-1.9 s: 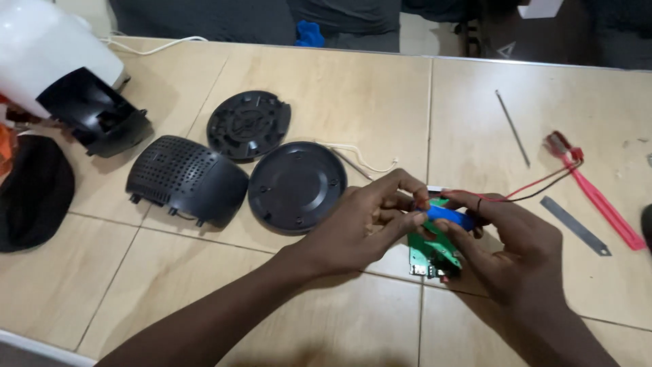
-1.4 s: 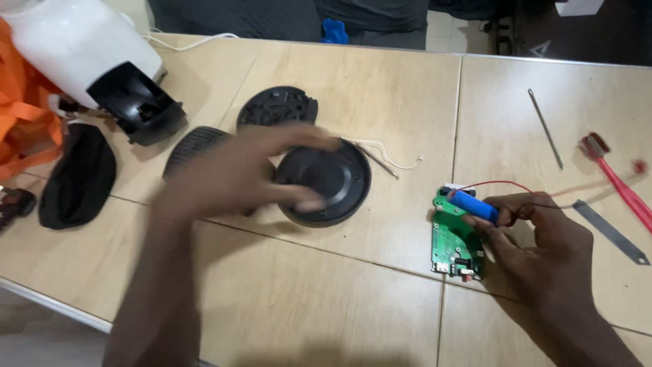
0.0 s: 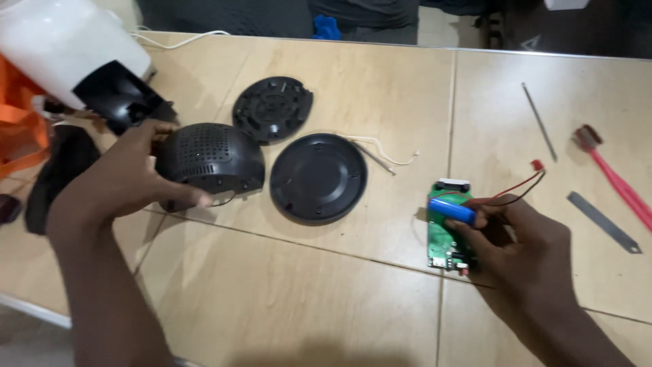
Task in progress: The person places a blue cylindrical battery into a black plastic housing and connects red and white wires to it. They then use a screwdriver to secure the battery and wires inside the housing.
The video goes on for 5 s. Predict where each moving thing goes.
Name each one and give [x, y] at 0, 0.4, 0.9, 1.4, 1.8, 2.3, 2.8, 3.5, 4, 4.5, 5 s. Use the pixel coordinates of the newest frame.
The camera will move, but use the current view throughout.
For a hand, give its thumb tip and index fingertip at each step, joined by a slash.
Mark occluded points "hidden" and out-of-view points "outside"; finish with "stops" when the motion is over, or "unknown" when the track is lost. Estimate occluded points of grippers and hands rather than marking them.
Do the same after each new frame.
blue cylindrical battery with wires: [453, 211] [392, 192] [243, 151] [271, 149] [405, 150] [483, 183] [568, 220] [526, 213] [500, 215] [471, 231] [455, 237]
open black plastic housing: [123, 98] [123, 98] [111, 96] [108, 96] [190, 86] [471, 198] [477, 214] [496, 199] [476, 220] [461, 229] [455, 233]
left hand: [214, 200]/[177, 130] [242, 128]/[223, 91] [157, 118]/[141, 107] [97, 116]/[93, 79] [158, 97]/[156, 46] [423, 197]/[446, 139] [436, 216]/[453, 183] [456, 236]/[438, 192] [435, 224]/[447, 198] [430, 241]/[447, 215] [425, 236]/[434, 231]
right hand: [451, 225]/[465, 214] [391, 208]/[408, 192] [254, 161]/[265, 158] [277, 164]/[289, 158] [407, 169]/[413, 135] [491, 220]/[492, 201] [560, 236]/[567, 205] [523, 226]/[530, 194] [499, 227]/[498, 205] [479, 240]/[472, 217] [469, 249]/[480, 226]

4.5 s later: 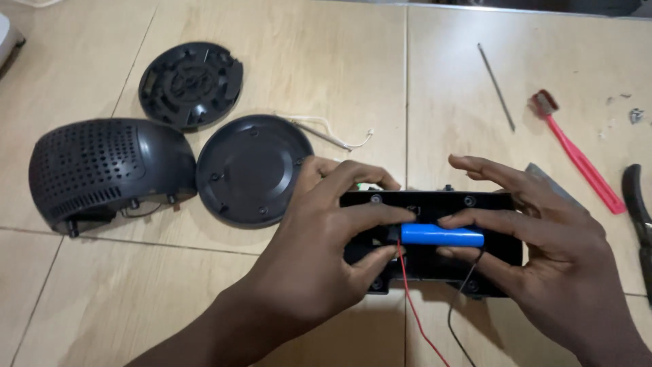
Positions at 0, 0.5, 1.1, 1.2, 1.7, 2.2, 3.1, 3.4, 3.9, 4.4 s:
blue cylindrical battery with wires: [441, 236] [424, 244] [425, 234] [428, 233] [456, 231] [455, 230] [459, 213] [458, 212] [468, 203] [531, 203]
open black plastic housing: [433, 245] [431, 248] [433, 245] [435, 245] [435, 230] [432, 230] [438, 229] [436, 228] [444, 227] [449, 222]
left hand: [397, 250]/[415, 220] [391, 249]/[401, 242] [401, 246]/[399, 221] [401, 246]/[394, 229] [419, 234]/[416, 231] [421, 237]/[414, 227] [411, 219]/[430, 187] [416, 223]/[429, 193] [434, 265]/[417, 158] [424, 268]/[409, 169]
right hand: [451, 245]/[442, 217] [439, 253]/[451, 226] [451, 246]/[443, 212] [457, 244]/[450, 218] [497, 233]/[472, 224] [491, 230]/[468, 226] [478, 220]/[497, 204] [477, 224]/[502, 199] [498, 213]/[507, 188] [572, 220]/[576, 196]

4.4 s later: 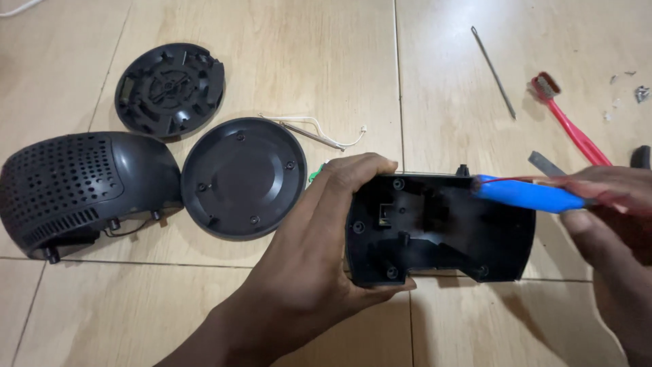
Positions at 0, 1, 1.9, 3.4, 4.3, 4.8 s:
blue cylindrical battery with wires: [530, 196] [448, 232] [418, 248] [453, 220] [439, 236] [418, 234]
open black plastic housing: [440, 228] [448, 242] [440, 253] [418, 227] [441, 248] [442, 238]
left hand: [416, 280]/[393, 173] [377, 250]/[404, 214] [377, 287]/[386, 251] [385, 238]/[389, 222] [405, 245]/[410, 230] [372, 257]/[389, 239]
right hand: [574, 213]/[577, 187] [488, 242]/[487, 222] [468, 244]/[445, 235] [579, 233]/[580, 217] outside/[651, 99] [538, 197]/[530, 240]

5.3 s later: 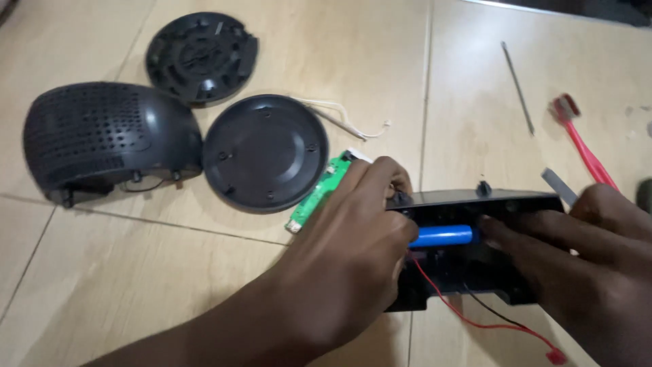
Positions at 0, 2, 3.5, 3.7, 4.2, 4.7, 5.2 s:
blue cylindrical battery with wires: [440, 236] [451, 245] [439, 245] [440, 246] [443, 248] [446, 249] [445, 253]
open black plastic housing: [471, 251] [480, 257] [476, 249] [479, 250] [479, 252] [480, 256] [484, 260]
left hand: [393, 241]/[379, 253] [402, 268]/[394, 259] [419, 265]/[410, 252] [411, 269]/[411, 262] [419, 270]/[420, 270] [409, 262]/[414, 264] [404, 273]/[408, 268]
right hand: [508, 230]/[482, 218] [518, 305]/[488, 227] [486, 251]/[486, 244] [478, 257]/[482, 243] [492, 253]/[480, 246] [484, 248]/[465, 232] [468, 261]/[447, 201]

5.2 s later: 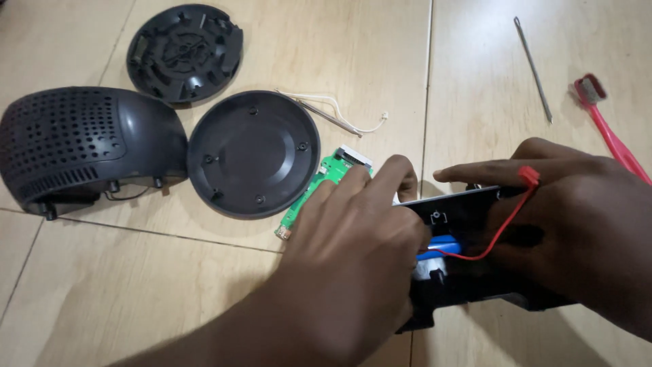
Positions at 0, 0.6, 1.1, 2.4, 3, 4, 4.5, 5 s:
blue cylindrical battery with wires: [436, 248] [439, 245] [429, 260] [431, 264] [446, 264] [433, 180] [424, 186] [427, 189]
open black plastic housing: [479, 255] [483, 252] [471, 264] [454, 273] [461, 274] [451, 278] [445, 278] [445, 280]
left hand: [390, 270]/[394, 265] [404, 263]/[406, 241] [379, 284]/[388, 270] [413, 293]/[400, 245] [440, 286]/[422, 272] [437, 192]/[428, 181] [432, 194]/[414, 200] [438, 200]/[416, 212]
right hand: [463, 255]/[440, 191] [470, 252]/[460, 234] [480, 259]/[461, 248] [481, 253]/[481, 260] [476, 255]/[487, 259] [476, 262]/[497, 251] [528, 293]/[510, 313] [520, 274]/[507, 286]

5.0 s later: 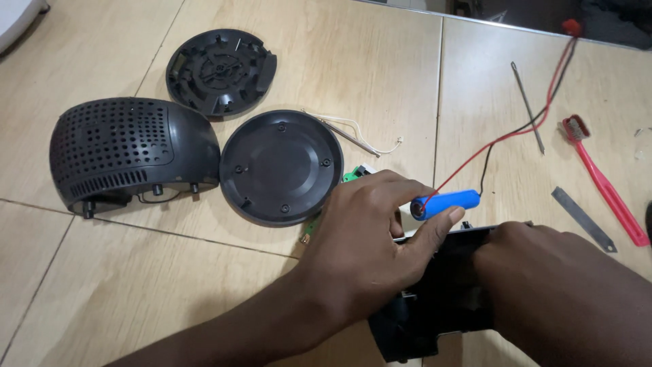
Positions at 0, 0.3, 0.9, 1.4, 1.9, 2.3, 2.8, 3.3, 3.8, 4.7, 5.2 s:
blue cylindrical battery with wires: [445, 205] [448, 205] [471, 197] [458, 189] [464, 196] [457, 193] [451, 192] [450, 188] [521, 220] [514, 197] [506, 223]
open black plastic housing: [448, 291] [451, 292] [467, 263] [472, 254] [473, 254] [474, 258] [478, 258] [507, 246] [545, 268] [493, 268] [486, 279]
left hand: [457, 215]/[433, 225] [459, 215]/[436, 228] [479, 211]/[470, 196] [459, 201]/[456, 189] [464, 210]/[460, 195] [454, 207]/[456, 196] [449, 206]/[447, 187] [449, 203]/[446, 184] [546, 235]/[520, 214] [444, 259]/[459, 268] [464, 272]/[461, 259]
right hand: [517, 286]/[504, 297] [503, 289]/[505, 295] [499, 282]/[510, 277] [486, 282]/[518, 281] [494, 265]/[527, 278] [507, 267]/[526, 279] [504, 266]/[526, 270] [611, 195]/[583, 171] [561, 239]/[538, 218] [518, 222]/[527, 200] [514, 241]/[529, 209]

